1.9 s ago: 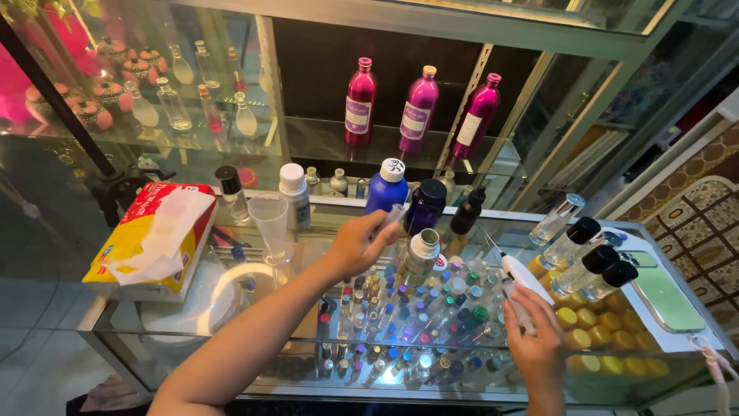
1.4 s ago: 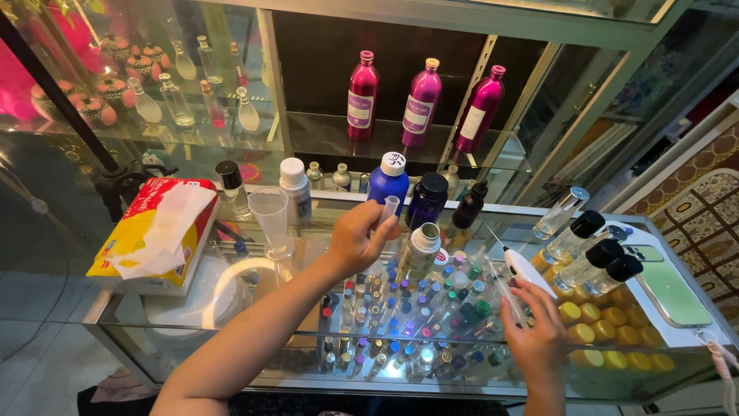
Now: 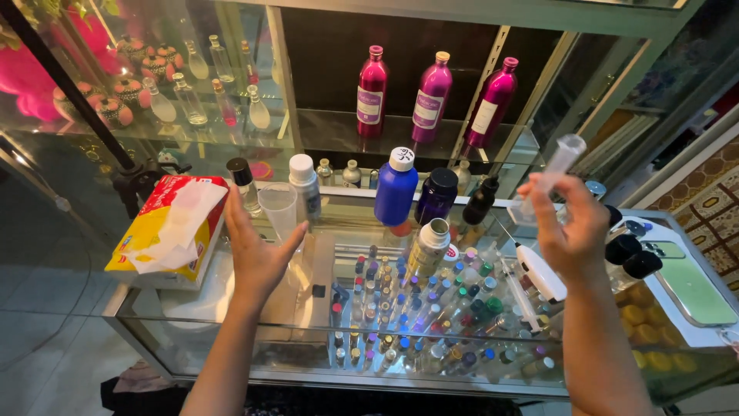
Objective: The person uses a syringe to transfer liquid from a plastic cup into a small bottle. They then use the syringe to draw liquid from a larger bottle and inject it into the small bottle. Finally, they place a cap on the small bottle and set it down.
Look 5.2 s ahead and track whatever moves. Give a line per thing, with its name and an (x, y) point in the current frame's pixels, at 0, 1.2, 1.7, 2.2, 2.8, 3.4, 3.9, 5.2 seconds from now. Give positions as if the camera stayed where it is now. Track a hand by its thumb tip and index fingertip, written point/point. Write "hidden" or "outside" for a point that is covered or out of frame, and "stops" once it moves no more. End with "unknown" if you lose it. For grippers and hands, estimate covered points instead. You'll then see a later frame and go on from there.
narrow plastic graduated cylinder: (548, 179) (482, 194) (465, 196) (466, 199) (469, 196) stops
conical plastic measuring cup: (281, 213) (412, 202) (413, 216) (408, 211) (410, 214) stops
left hand: (302, 227)/(233, 186) (423, 224)/(416, 180) (424, 237)/(417, 193) (418, 231)/(412, 188) (417, 233)/(412, 192) stops
right hand: (535, 195)/(531, 184) (476, 201)/(488, 183) (468, 201)/(478, 191) (470, 199)/(474, 190) (475, 196)/(478, 189) (477, 195)/(480, 188) stops

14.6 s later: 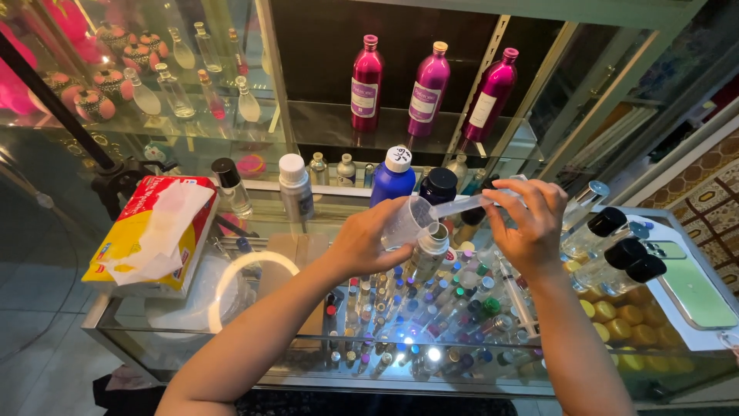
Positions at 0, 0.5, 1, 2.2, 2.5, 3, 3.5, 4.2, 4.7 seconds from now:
plastic syringe with long needle: (520, 303) (520, 303) (520, 303) (520, 303) (520, 303) (520, 303) (520, 303) (517, 300) (598, 324)
narrow plastic graduated cylinder: (472, 202) (496, 192) (496, 213) (296, 227) stops
conical plastic measuring cup: (408, 222) (369, 192) (249, 218) stops
left hand: (414, 243)/(413, 200) (387, 212)/(377, 175) (268, 236)/(256, 201) (285, 241)/(215, 197) (284, 232)/(188, 202) (256, 249)/(202, 249) (219, 264)/(185, 250) (268, 272)/(246, 262) (369, 276)/(361, 257)
right hand: (482, 198)/(486, 193) (492, 193)/(503, 186) (465, 241)/(482, 222) (320, 279)/(347, 222) (515, 250)/(550, 249) (477, 286)/(470, 264) (494, 301)/(495, 269) (512, 314)/(525, 309) (590, 331)/(604, 322)

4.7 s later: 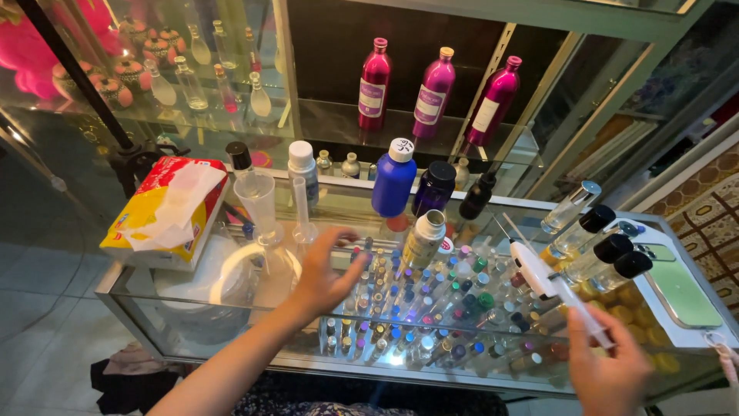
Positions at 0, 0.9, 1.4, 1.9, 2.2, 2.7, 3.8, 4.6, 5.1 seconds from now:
plastic syringe with long needle: (580, 310) (563, 172) (529, 179) (560, 181) (503, 177) (490, 177) (489, 181) stops
left hand: (366, 256)/(360, 239) (428, 264)/(429, 234) (423, 257)/(421, 233) (420, 254)/(419, 229) (422, 256)/(423, 225) (426, 261)/(427, 227) stops
right hand: (573, 317)/(587, 310) (592, 172)/(570, 167) (555, 181)/(542, 177) (590, 185)/(574, 176) (527, 177)/(514, 170) (515, 175)/(493, 160) (518, 176)/(493, 174) (524, 177)/(486, 186) (525, 180)/(488, 194)

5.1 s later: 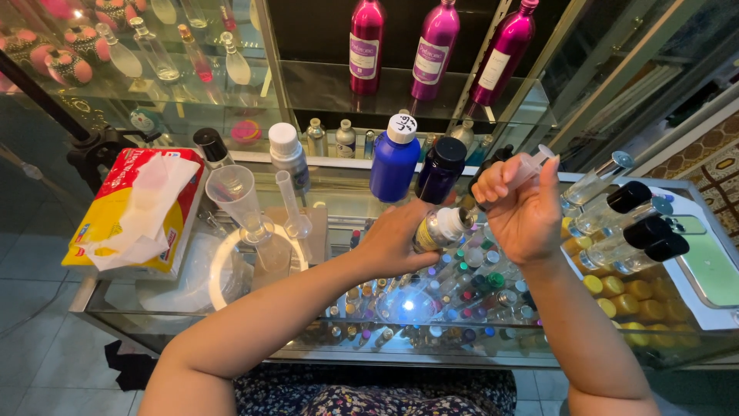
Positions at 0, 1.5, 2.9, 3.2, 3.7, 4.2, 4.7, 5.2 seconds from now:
plastic syringe with long needle: (515, 177) (525, 178) (533, 180) (535, 179) (553, 173) (594, 158) (600, 154) (605, 152)
open aluminium bottle with yellow label: (440, 229) (441, 229) (442, 227) (442, 227) (438, 223) (423, 210) (422, 217) (422, 217)
left hand: (440, 256)/(437, 216) (440, 255)/(438, 216) (440, 255)/(438, 220) (441, 255)/(438, 218) (438, 252)/(434, 215) (440, 241)/(429, 198) (440, 246)/(410, 173) (315, 207)/(284, 195)
right hand: (557, 162)/(511, 179) (575, 168)/(517, 193) (588, 173)/(520, 201) (590, 174)/(520, 203) (591, 165)/(537, 194) (636, 144)/(587, 160) (650, 136)/(605, 151) (649, 138)/(603, 153)

